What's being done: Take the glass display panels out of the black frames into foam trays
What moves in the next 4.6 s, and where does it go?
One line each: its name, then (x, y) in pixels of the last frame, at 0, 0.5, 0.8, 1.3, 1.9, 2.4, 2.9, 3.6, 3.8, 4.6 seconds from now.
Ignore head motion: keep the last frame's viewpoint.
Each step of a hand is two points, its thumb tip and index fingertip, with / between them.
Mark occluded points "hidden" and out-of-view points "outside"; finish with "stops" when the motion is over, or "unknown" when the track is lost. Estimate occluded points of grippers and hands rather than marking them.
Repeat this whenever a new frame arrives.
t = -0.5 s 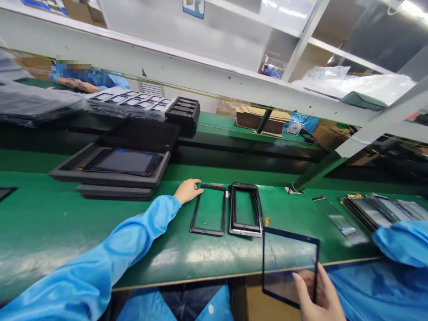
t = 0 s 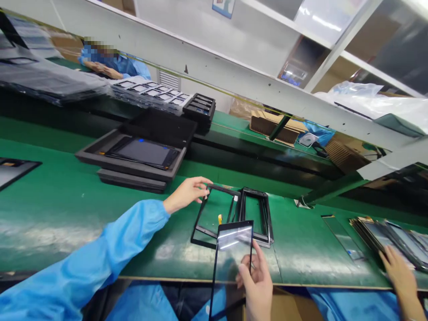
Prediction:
glass display panel: (231, 270) (216, 269) (215, 272) (214, 264) (213, 259) (212, 276) (215, 277) (206, 262) (207, 262) (203, 273)
thin black frame: (214, 217) (208, 236) (209, 238) (212, 263) (214, 261) (209, 279) (211, 280) (202, 265) (203, 265) (201, 276)
left hand: (208, 192)/(210, 186) (195, 223)/(199, 209) (195, 224)/(200, 212) (198, 229)/(202, 214) (197, 227)/(200, 211) (199, 245)/(203, 230) (205, 261)/(217, 237) (192, 235)/(187, 225) (190, 233)/(183, 225) (205, 252)/(216, 247)
right hand: (242, 260)/(254, 243) (228, 255)/(237, 235) (227, 256)/(236, 234) (228, 259)/(240, 238) (225, 260)/(238, 238) (242, 242)/(238, 236) (221, 247)/(219, 241) (246, 247)/(237, 265) (251, 250)/(238, 249) (238, 257)/(233, 252)

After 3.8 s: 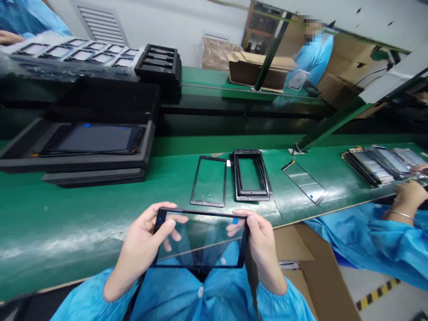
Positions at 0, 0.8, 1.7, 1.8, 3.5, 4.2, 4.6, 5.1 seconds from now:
glass display panel: (201, 239) (203, 248) (203, 249) (208, 251) hidden (109, 97) stops
thin black frame: (201, 239) (203, 248) (203, 249) (208, 251) hidden (109, 97) stops
glass display panel: (304, 182) (304, 182) (304, 182) (304, 182) (304, 182) (297, 205) (274, 214) (224, 234)
thin black frame: (209, 181) (209, 181) (209, 181) (209, 181) (209, 181) (200, 186) (204, 206) (213, 230)
left hand: (176, 215)/(170, 208) (198, 229)/(210, 220) (196, 224)/(197, 194) (202, 236)/(211, 203) unknown
right hand: (247, 213)/(235, 214) (235, 223)/(230, 218) (225, 212)/(218, 226) (210, 220)/(207, 226) unknown

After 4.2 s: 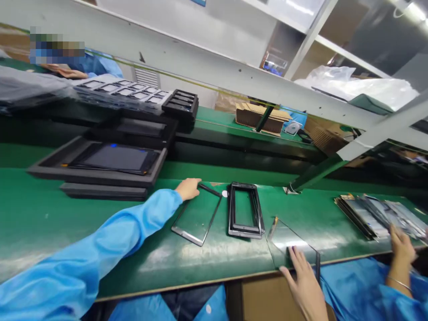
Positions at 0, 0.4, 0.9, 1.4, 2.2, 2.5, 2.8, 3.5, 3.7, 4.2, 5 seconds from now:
glass display panel: (293, 250) (267, 256) (214, 268) (213, 274) (208, 266) (207, 265) (208, 265) (201, 284) (202, 284) (198, 268) (197, 262)
thin black frame: (198, 214) (201, 235) (205, 260) (204, 260) (207, 266) (207, 266) (208, 265) (201, 284) (201, 284) (198, 268) (197, 262)
left hand: (205, 189)/(203, 185) (193, 207)/(196, 195) (193, 235)/(198, 216) (190, 235)/(195, 217) (190, 236)/(193, 219) (189, 236)/(191, 217) (190, 236)/(192, 218) (185, 252)/(189, 234) (184, 249)/(187, 234) (189, 245)/(194, 226) (181, 237)/(183, 213)

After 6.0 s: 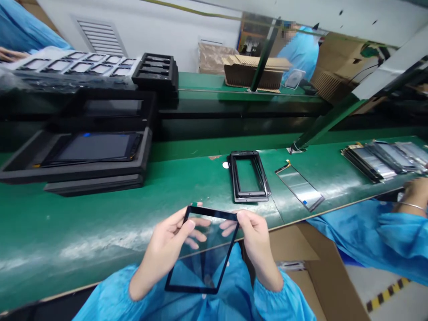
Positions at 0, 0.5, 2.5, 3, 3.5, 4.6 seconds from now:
glass display panel: (203, 250) (210, 250) (105, 111) (104, 114) (104, 114) hidden
thin black frame: (203, 250) (210, 250) (105, 111) (104, 114) (104, 114) hidden
black foam tray: hidden hidden hidden outside outside (32, 151)
left hand: (197, 217)/(201, 210) (205, 236)/(213, 215) (113, 104)/(113, 100) (87, 320)/outside outside (144, 119)/(135, 109)
right hand: (237, 208)/(226, 223) (222, 216)/(214, 217) (194, 210)/(192, 204) (195, 216)/(198, 211) (197, 216)/(197, 212) (224, 230)/(213, 229)

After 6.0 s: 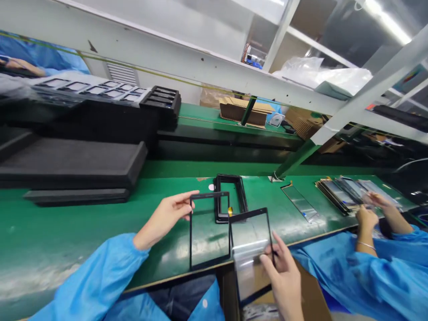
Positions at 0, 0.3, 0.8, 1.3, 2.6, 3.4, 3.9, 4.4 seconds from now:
glass display panel: (253, 254) (217, 265) (211, 264) (208, 262) (192, 280) (183, 261) (183, 265) (179, 277)
thin black frame: (210, 230) (195, 235) (192, 246) (203, 260) (190, 278) (181, 260) (182, 264) (178, 276)
left hand: (196, 205)/(199, 192) (179, 225)/(184, 206) (176, 232)/(183, 214) (179, 233)/(185, 213) (171, 246)/(180, 231) (161, 240)/(160, 228) (163, 242)/(166, 216) (181, 252)/(194, 244)
right hand: (266, 253)/(273, 235) (224, 254)/(231, 233) (218, 255)/(228, 231) (218, 256)/(230, 234) (217, 234)/(214, 233) (225, 230)/(219, 240) (219, 240)/(216, 236) (211, 246)/(208, 243)

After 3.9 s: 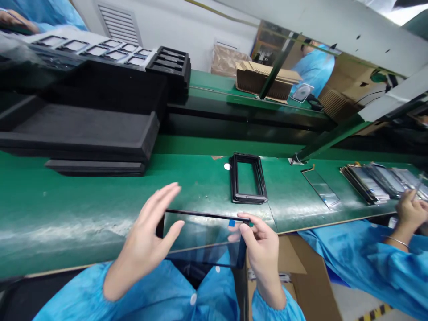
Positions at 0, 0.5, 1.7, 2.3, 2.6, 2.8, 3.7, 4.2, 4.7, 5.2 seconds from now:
glass display panel: (202, 239) (198, 250) (213, 243) (218, 241) (214, 252) (187, 225) (76, 113) stops
thin black frame: (202, 239) (198, 250) (213, 243) (218, 241) (214, 252) (187, 225) (76, 113) stops
glass display panel: (320, 187) (320, 187) (320, 187) (320, 187) (320, 187) (320, 187) (293, 190) (294, 218) (250, 241) (232, 241)
thin black frame: (248, 178) (248, 178) (248, 178) (248, 178) (248, 178) (248, 178) (248, 178) (244, 174) (229, 216) (223, 228)
left hand: (183, 218)/(184, 192) (202, 229)/(215, 223) (207, 228)/(214, 211) (209, 222)/(215, 211) (218, 233)/(223, 223) (182, 195)/(179, 167) (220, 153)/(217, 151) (232, 149)/(229, 148) (212, 191)/(213, 175) (207, 208)/(209, 189)
right hand: (241, 221)/(236, 216) (233, 227)/(228, 222) (245, 215)/(236, 212) (250, 224)/(247, 219) (235, 230)/(228, 221) (251, 221)/(243, 204) (287, 202)/(290, 195) (294, 233)/(288, 222) (264, 237)/(267, 217) (245, 235)/(250, 215)

